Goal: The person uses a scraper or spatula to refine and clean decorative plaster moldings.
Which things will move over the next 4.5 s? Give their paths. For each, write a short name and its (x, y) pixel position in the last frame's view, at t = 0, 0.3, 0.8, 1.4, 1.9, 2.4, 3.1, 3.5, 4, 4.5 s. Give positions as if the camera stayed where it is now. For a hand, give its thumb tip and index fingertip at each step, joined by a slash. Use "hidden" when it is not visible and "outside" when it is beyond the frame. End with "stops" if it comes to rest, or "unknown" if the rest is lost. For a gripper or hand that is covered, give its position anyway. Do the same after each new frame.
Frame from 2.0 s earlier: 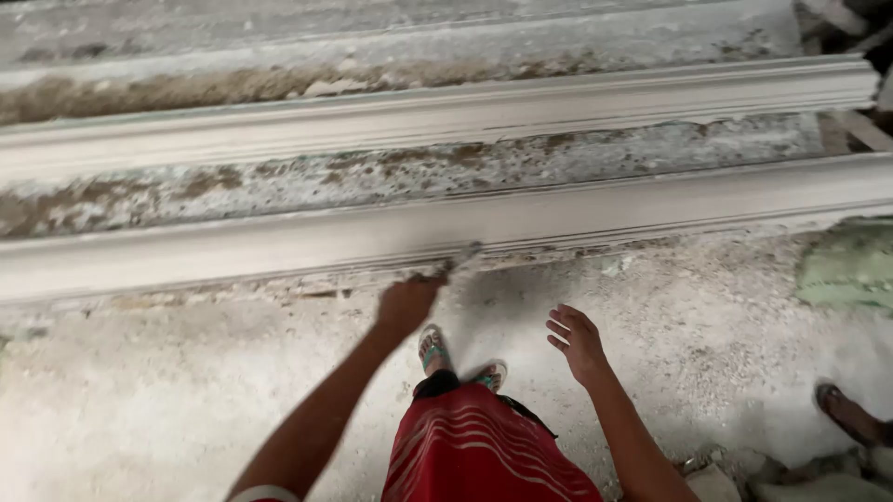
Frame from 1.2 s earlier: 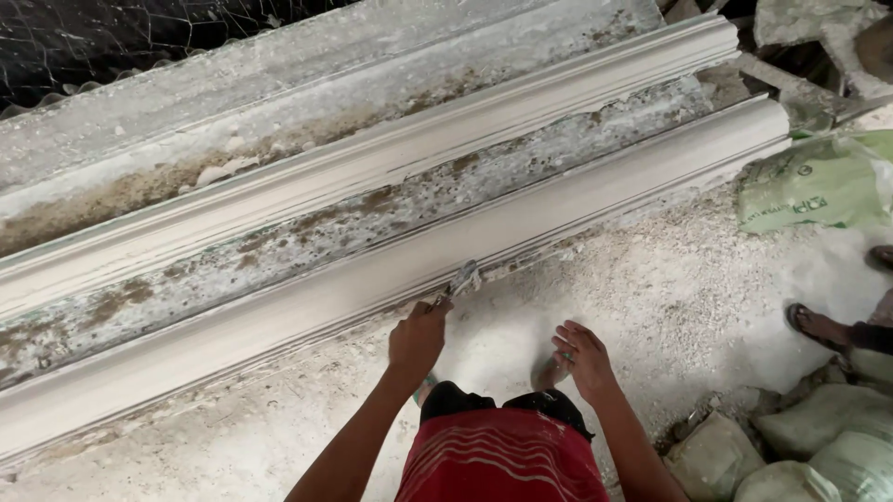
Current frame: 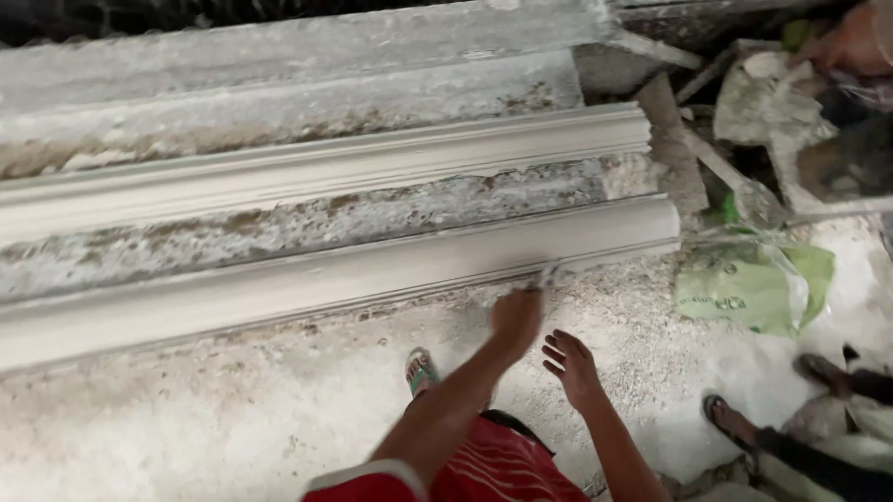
metal scraper with purple handle: (541, 280) (514, 284) (599, 274) (609, 281) (652, 284) (671, 284) (694, 221) (579, 209) (602, 201) (581, 233)
left hand: (535, 301)/(531, 303) (497, 307)/(510, 296) (589, 298)/(590, 294) (598, 302)/(600, 296) (644, 306)/(646, 298) (663, 316)/(666, 303) (668, 238)/(684, 213) (559, 216)/(567, 212) (594, 202)/(579, 213) (574, 262)/(564, 254)
right hand: (561, 339)/(554, 331) (569, 343)/(559, 336) (613, 318)/(601, 312) (686, 314)/(670, 310) (699, 312)/(684, 307) (710, 311)/(694, 305) (720, 311)/(704, 304) (718, 313)/(702, 305) (709, 313)/(690, 307) (670, 313)/(650, 309)

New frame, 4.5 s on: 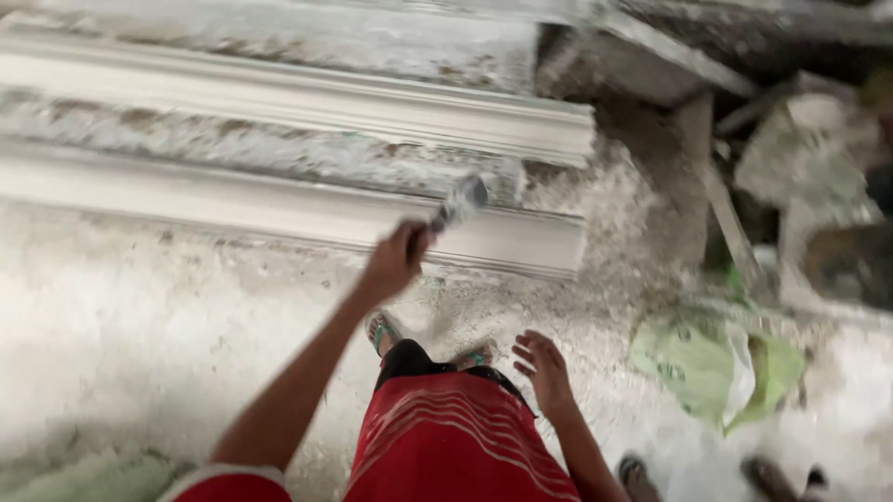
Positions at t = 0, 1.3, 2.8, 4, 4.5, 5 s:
metal scraper with purple handle: (448, 213) outside outside outside outside outside
left hand: (425, 238)/(424, 228) outside outside outside outside outside
right hand: (536, 342)/(526, 332) outside outside outside outside outside

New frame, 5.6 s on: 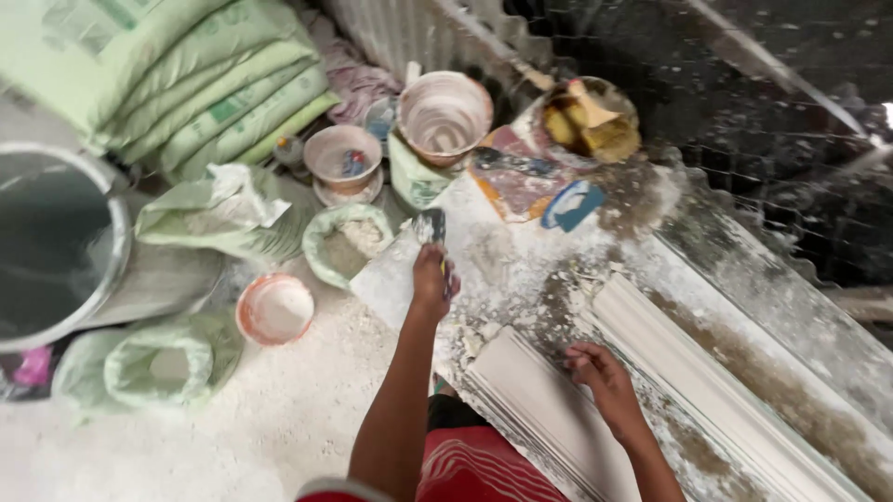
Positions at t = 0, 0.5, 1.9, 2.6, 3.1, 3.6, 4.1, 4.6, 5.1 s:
metal scraper with purple handle: (434, 241) (576, 250) (755, 408) outside (827, 447) (549, 405) (384, 243) (416, 286) (411, 277)
left hand: (436, 246)/(440, 251) (557, 270)/(556, 249) (742, 389)/(740, 383) outside (813, 474)/(809, 452) (563, 444)/(547, 422) (395, 272)/(385, 250) (420, 316)/(413, 289) (417, 294)/(400, 275)
right hand: (583, 359)/(574, 346) (669, 454)/(679, 451) (695, 492)/outside outside outside (649, 457)/(640, 434) (570, 369)/(572, 349) (554, 339)/(558, 327) (494, 329)/(491, 302)

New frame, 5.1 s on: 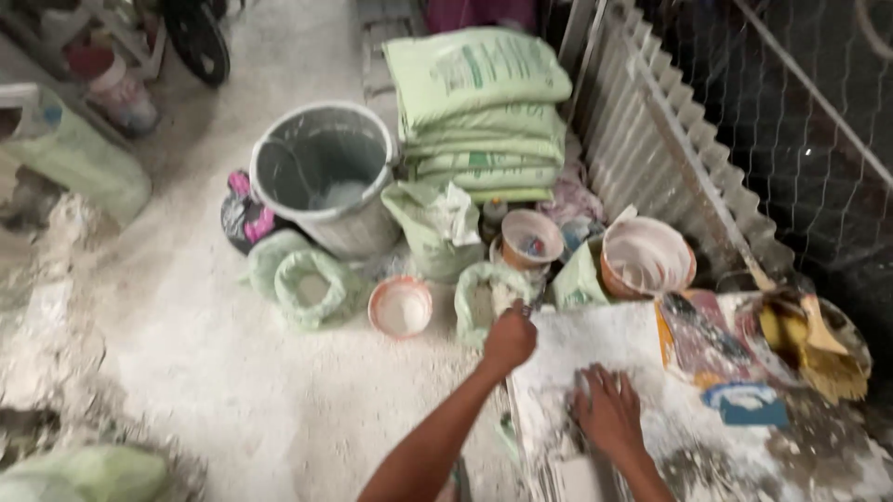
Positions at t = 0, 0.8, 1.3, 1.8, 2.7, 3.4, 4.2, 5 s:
metal scraper with purple handle: (527, 307) (549, 317) hidden hidden (556, 302) (563, 341) outside outside
left hand: (525, 323)/(518, 301) (556, 327)/(559, 330) (543, 333)/(549, 300) (522, 323)/(522, 323) (553, 328)/(562, 320) (545, 357)/(542, 340) outside outside
right hand: (579, 394)/(586, 369) (568, 400)/(569, 384) (568, 400)/(567, 381) (566, 396)/(562, 380) (603, 422)/(599, 405) outside outside outside

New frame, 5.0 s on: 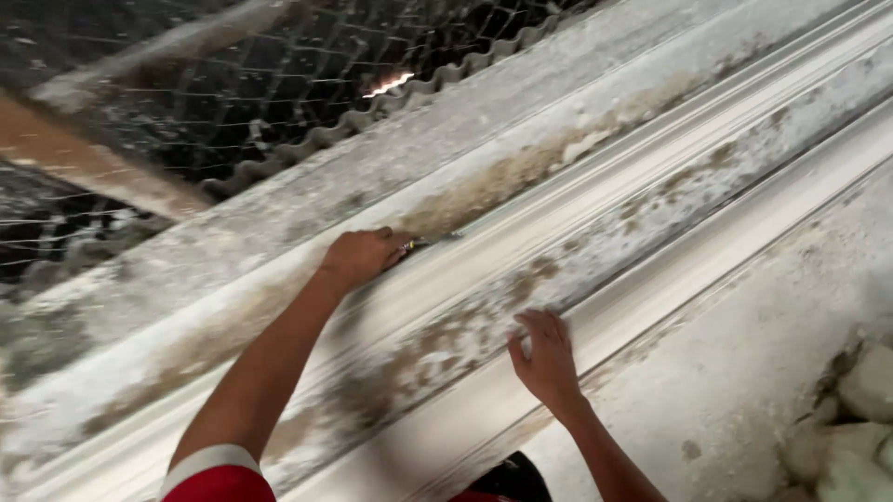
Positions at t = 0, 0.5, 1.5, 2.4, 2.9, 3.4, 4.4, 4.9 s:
metal scraper with purple handle: (421, 244) (615, 145) (821, 34) outside (810, 0) (795, 17) (807, 136) (876, 91)
left hand: (402, 248)/(404, 234) (603, 151)/(599, 142) (803, 35)/(794, 42) outside outside (788, 27)/(783, 26) (816, 160)/(812, 150) (879, 112)/(873, 103)
right hand: (510, 335)/(516, 314) (738, 280)/(738, 265) (875, 115)/(869, 106) outside outside outside outside outside

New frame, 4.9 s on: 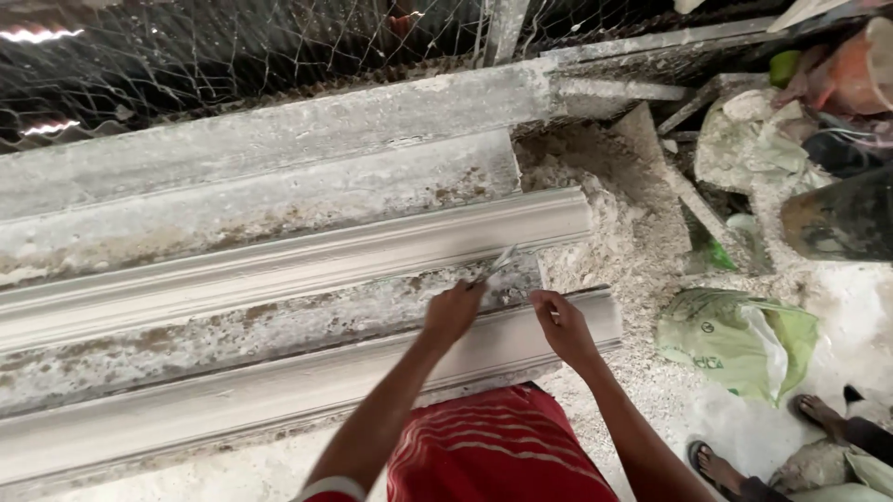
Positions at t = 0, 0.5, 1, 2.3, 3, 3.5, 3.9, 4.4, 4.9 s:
metal scraper with purple handle: (488, 272) (373, 278) (553, 265) (575, 257) (533, 273) (558, 273) (502, 271) (558, 259) (604, 275)
left hand: (474, 298)/(482, 285) (359, 304)/(367, 294) (543, 283)/(545, 280) (574, 276)/(575, 274) (516, 282)/(524, 274) (546, 280)/(543, 279) (497, 281)/(479, 283) (545, 270)/(546, 272) (588, 285)/(585, 273)
right hand: (539, 305)/(534, 296) (544, 318)/(541, 309) (592, 333)/(586, 321) (640, 320)/(631, 312) (663, 348)/(656, 338) (658, 342)/(650, 331) (655, 336)/(648, 327) (652, 331)/(644, 320) (630, 326)/(618, 316)

